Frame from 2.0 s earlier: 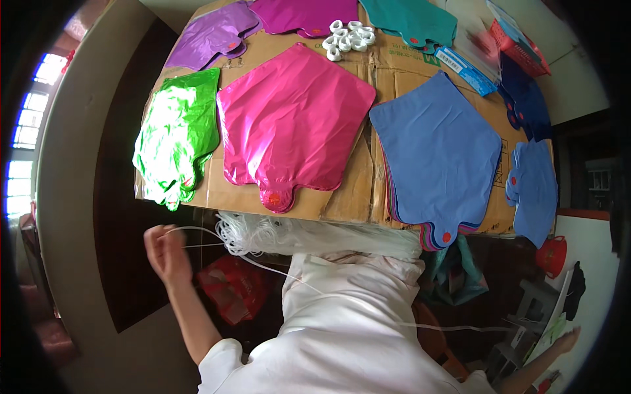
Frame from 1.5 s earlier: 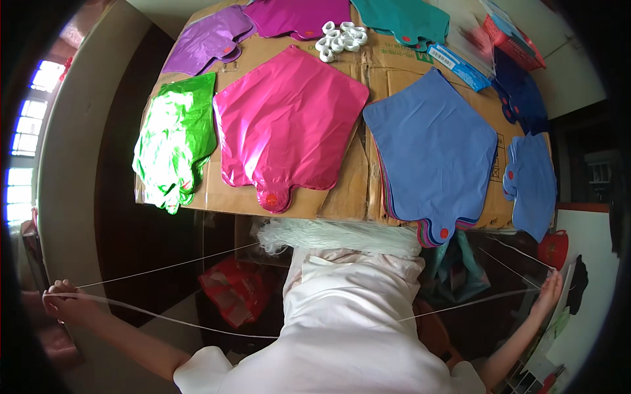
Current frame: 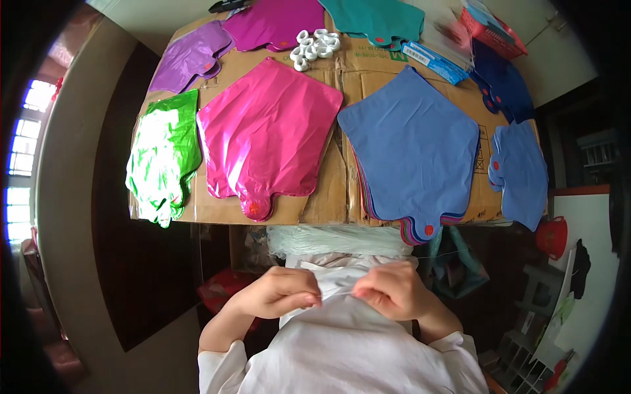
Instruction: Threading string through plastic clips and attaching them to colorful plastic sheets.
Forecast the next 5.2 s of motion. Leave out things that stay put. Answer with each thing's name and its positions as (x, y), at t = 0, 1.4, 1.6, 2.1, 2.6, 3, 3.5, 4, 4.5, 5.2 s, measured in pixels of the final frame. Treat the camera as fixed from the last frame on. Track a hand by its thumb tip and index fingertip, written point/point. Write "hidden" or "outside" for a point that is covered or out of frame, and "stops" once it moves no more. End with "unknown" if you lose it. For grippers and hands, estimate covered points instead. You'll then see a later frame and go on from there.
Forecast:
white ribbon string: (337, 295) (281, 306) (321, 283) (326, 291) (307, 293) (295, 273) (312, 307) (312, 264) (291, 306) (320, 264)
left hand: (316, 303)/(318, 303) (271, 312)/(274, 314) (292, 261)/(290, 243) (290, 280)/(298, 273) (300, 299)/(313, 298) (296, 287)/(304, 283) (308, 312)/(312, 311) (310, 279)/(316, 269) (286, 303)/(293, 310) (317, 273)/(326, 270)
right hand: (352, 297)/(358, 292) (387, 271)/(381, 275) (359, 323)/(356, 324) (360, 309)/(358, 315) (337, 269)/(335, 270) (326, 295)/(327, 294) (338, 275)/(337, 277) (326, 307)/(329, 302) (334, 275)/(335, 273) (332, 290)/(331, 290)

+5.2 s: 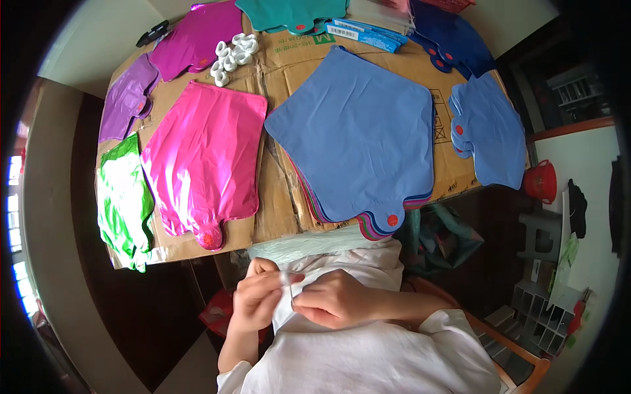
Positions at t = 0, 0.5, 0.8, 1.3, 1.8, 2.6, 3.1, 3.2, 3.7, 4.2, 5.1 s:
white ribbon string: (285, 280) (281, 302) (278, 289) (301, 307) (298, 278) (298, 280) (300, 296) (289, 265) (302, 267) (301, 273) (301, 279)
left hand: (285, 288)/(292, 284) (281, 308)/(288, 305) (284, 303)/(288, 294) (297, 314)/(305, 309) (288, 285)/(297, 276) (292, 286)/(293, 281) (288, 302)/(302, 300) (282, 269)/(294, 269) (300, 279)/(306, 269) (298, 284)/(306, 281) (300, 286)/(281, 275)
right hand: (304, 303)/(302, 303) (304, 291)/(304, 292) (304, 295)/(302, 294) (311, 282)/(311, 283) (312, 305)/(308, 307) (308, 305)/(307, 306) (310, 269)/(310, 268) (306, 287)/(306, 286) (314, 274)/(314, 270) (320, 284)/(308, 283) (311, 279)/(313, 273)

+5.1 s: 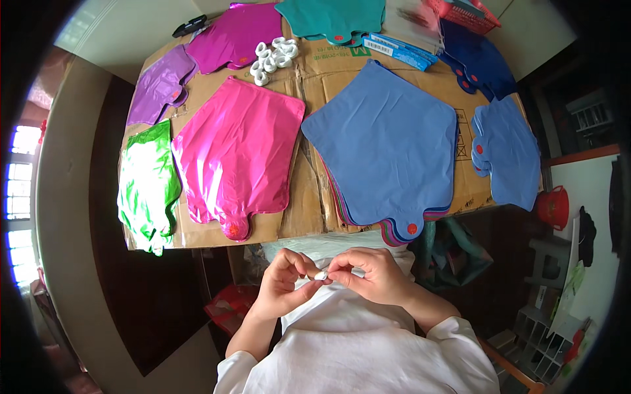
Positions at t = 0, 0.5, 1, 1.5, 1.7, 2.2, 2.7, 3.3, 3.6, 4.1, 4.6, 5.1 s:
white ribbon string: (321, 276) (313, 137) (284, 76) (273, 76) stops
white ribbon string: hidden hidden hidden hidden hidden hidden (319, 267) (240, 288) (318, 305) (300, 285) (349, 287) (360, 298)
left hand: (318, 283)/(302, 271) (296, 278)/(288, 272) (291, 285)/(287, 280) (299, 258)/(300, 251) (306, 251)/(305, 243) (316, 250)/(316, 245) (311, 271)/(307, 270) (197, 342)/(190, 338) (319, 308)/(312, 302) (198, 266)/(204, 266) (275, 290)/(274, 285) (285, 330)/(284, 327)
right hand: (330, 277)/(332, 272) (321, 128)/(323, 129) (282, 68)/(293, 70) (359, 301)/(351, 296) (352, 249)/(351, 244) (343, 248)/(343, 244) (332, 275)/(330, 261) (329, 306)/(326, 298) (319, 325)/(304, 299) (398, 287)/(399, 290) (435, 281)/(437, 281) (448, 253)/(450, 254)

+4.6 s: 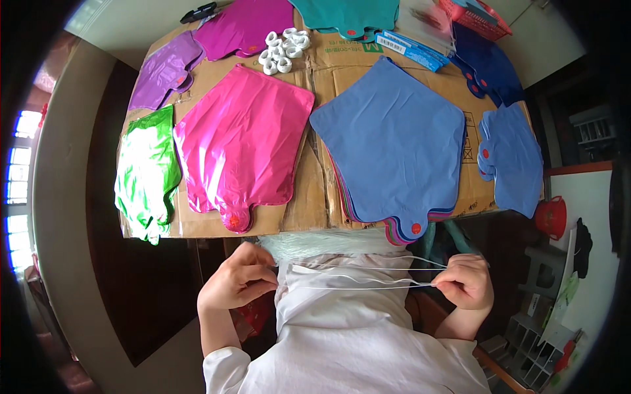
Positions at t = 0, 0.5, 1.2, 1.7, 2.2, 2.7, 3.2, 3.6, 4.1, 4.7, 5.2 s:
white ribbon string: (350, 285) (360, 296) (345, 294) (337, 298) (311, 298) (279, 274) (303, 282) (292, 288) (268, 301) (296, 270) (283, 288)
left hand: (274, 285)/(273, 280) (282, 326)/(281, 323) (276, 318)/(268, 318) (277, 316)/(281, 317) (283, 306)/(285, 308) (270, 288)/(281, 278) (293, 286)/(298, 280) (287, 286)/(282, 281) (253, 304)/(273, 301) (287, 274)/(293, 265) (276, 290)/(283, 292)
right hand: (436, 283)/(439, 283) (450, 256)/(452, 256) (420, 259)/(417, 264) (393, 282)/(389, 284) (356, 269)/(352, 271) (315, 290)/(317, 288) (321, 297)/(320, 299) (313, 299)/(314, 295) (307, 276)/(309, 275) (303, 284)/(305, 279) (297, 280)/(297, 276)

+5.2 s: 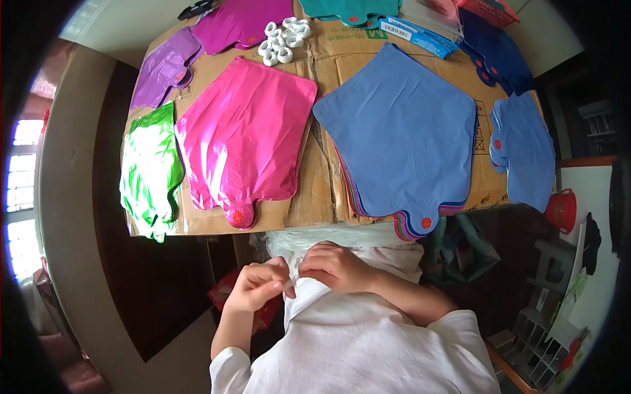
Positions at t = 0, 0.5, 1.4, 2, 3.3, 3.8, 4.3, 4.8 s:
white ribbon string: (289, 285) (278, 258) (112, 291) (67, 334) outside (252, 251) (205, 262) (170, 271)
bundle of white ribbon strings: (340, 237) (340, 237) (332, 236) (332, 235) (328, 236) (321, 234) (296, 239) (321, 234)
left hand: (281, 287)/(289, 289) (268, 267)/(280, 266) (99, 301)/(101, 287) (64, 345)/(65, 343) unknown
right hand: (304, 276)/(304, 272) (289, 273)/(289, 270) (283, 253)/(281, 243) (254, 273)/(237, 249) (280, 242)/(279, 235) (269, 250)/(267, 245) (275, 251)/(267, 237) (289, 233)/(286, 227)

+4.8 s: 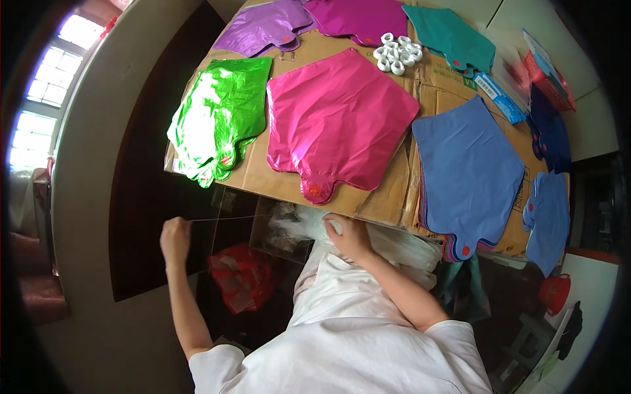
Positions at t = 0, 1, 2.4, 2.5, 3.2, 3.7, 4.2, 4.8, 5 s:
white ribbon string: (192, 221) (344, 249) (357, 261) (358, 288) (349, 294) (348, 283) (310, 256) (315, 264) (335, 281)
bundle of white ribbon strings: (355, 236) (375, 242) stops
left hand: (188, 222)/(183, 225) (345, 260)/(350, 251) (347, 268)/(356, 265) (348, 289)/(356, 288) (342, 296)/(350, 298) (341, 284)/(347, 282) (307, 263)/(317, 255) (315, 274)/(320, 271) (328, 283)/(334, 281)
right hand: (329, 225)/(328, 218) (352, 286)/(349, 283) (358, 298)/(355, 297) (377, 294)/(373, 293) (368, 289)/(369, 287) (359, 284)/(359, 282) (331, 272)/(333, 270) (337, 278)/(337, 276) (350, 268)/(350, 264)

